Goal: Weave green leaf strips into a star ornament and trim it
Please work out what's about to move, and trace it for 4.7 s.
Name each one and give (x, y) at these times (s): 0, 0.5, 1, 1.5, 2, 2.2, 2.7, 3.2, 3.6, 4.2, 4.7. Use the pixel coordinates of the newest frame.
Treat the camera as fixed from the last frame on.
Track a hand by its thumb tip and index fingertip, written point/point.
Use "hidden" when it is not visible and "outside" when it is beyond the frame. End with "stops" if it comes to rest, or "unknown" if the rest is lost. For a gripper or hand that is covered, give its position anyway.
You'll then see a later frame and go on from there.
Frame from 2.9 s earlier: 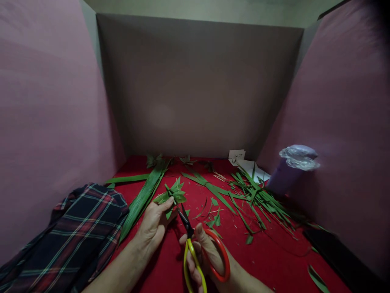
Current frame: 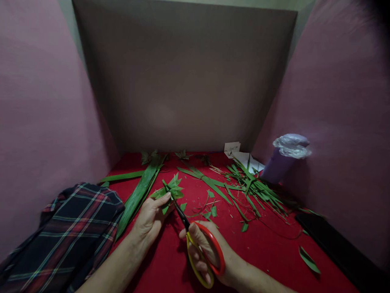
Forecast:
woven green leaf star ornament: (169, 191) (170, 191) (170, 191) (165, 190) (171, 192) (172, 199) (173, 205) stops
scissors with red and yellow handles: (193, 234) (193, 234) (194, 235) (200, 221) (202, 209) (203, 206) stops
left hand: (173, 194)/(171, 193) (172, 194)/(171, 193) (173, 194)/(172, 194) (166, 193)/(164, 192) (175, 195)/(170, 188) (174, 199)/(169, 195) (175, 202)/(168, 200) (162, 198)/(160, 190) (160, 197)/(162, 194) (163, 206)/(166, 208) (161, 205)/(165, 208)
right hand: (192, 220)/(181, 232) (194, 219)/(181, 233) (194, 219)/(182, 236) (198, 222)/(197, 206) (203, 211)/(201, 209) (194, 221)/(192, 221) (193, 223)/(190, 225) (198, 218)/(197, 220) stops

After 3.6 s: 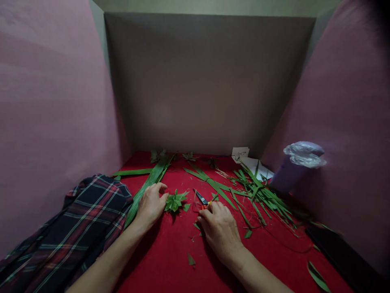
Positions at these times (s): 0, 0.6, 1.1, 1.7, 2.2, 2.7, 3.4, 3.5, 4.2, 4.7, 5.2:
woven green leaf star ornament: (175, 201) (176, 201) (176, 201) (174, 202) (176, 206) (178, 211) (177, 208) (177, 207) (178, 207) (180, 209) (181, 210)
left hand: (166, 194)/(169, 191) (168, 202)/(171, 205) (167, 201)/(170, 204) (161, 192)/(166, 186) (166, 196)/(172, 190) (175, 199)/(175, 192) (172, 201)/(172, 196) (172, 200)/(171, 194) (174, 199)/(173, 194) (176, 201)/(176, 194) (179, 204)/(180, 192)
right hand: (201, 216)/(202, 218) (201, 216)/(202, 218) (201, 216)/(201, 218) (201, 217)/(201, 219) (201, 217)/(202, 218) (201, 216)/(201, 218) (201, 216)/(201, 218) (201, 217)/(201, 217) (198, 197)/(195, 198) (193, 192)/(193, 197) (193, 195)/(196, 199)

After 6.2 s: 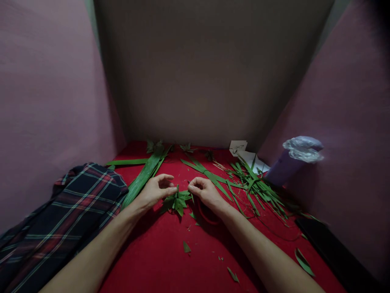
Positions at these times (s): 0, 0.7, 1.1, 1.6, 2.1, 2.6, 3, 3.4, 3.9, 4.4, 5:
woven green leaf star ornament: (177, 200) (181, 178) (179, 175) (179, 176) (179, 176) (179, 176) (182, 178) (183, 179) (183, 181) (183, 180) (179, 184)
left hand: (177, 188)/(174, 178) (180, 191)/(178, 189) (176, 185)/(174, 183) (177, 185)/(175, 185) (177, 185)/(176, 185) (175, 182)/(175, 184) (177, 183)/(175, 187) (178, 184)/(176, 189) (179, 185)/(176, 190) (180, 187)/(176, 192) (179, 185)/(176, 181)
right hand: (189, 187)/(191, 190) (198, 178)/(198, 182) (194, 182)/(195, 185) (194, 182)/(195, 187) (194, 182)/(194, 188) (194, 182)/(194, 187) (188, 183)/(190, 192) (189, 184)/(192, 192) (189, 184)/(191, 189) (190, 183)/(191, 189) (184, 187)/(188, 195)

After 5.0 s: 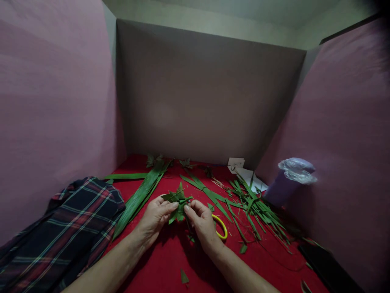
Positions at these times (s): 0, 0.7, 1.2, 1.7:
woven green leaf star ornament: (179, 202) (180, 203) (173, 196) (174, 192)
left hand: (180, 203)/(176, 199) (177, 199)/(179, 200) (171, 194)/(162, 200) (171, 188)/(161, 194)
right hand: (185, 206)/(188, 215) (186, 204)/(188, 213) (200, 195)/(195, 203) (200, 216)/(197, 221)

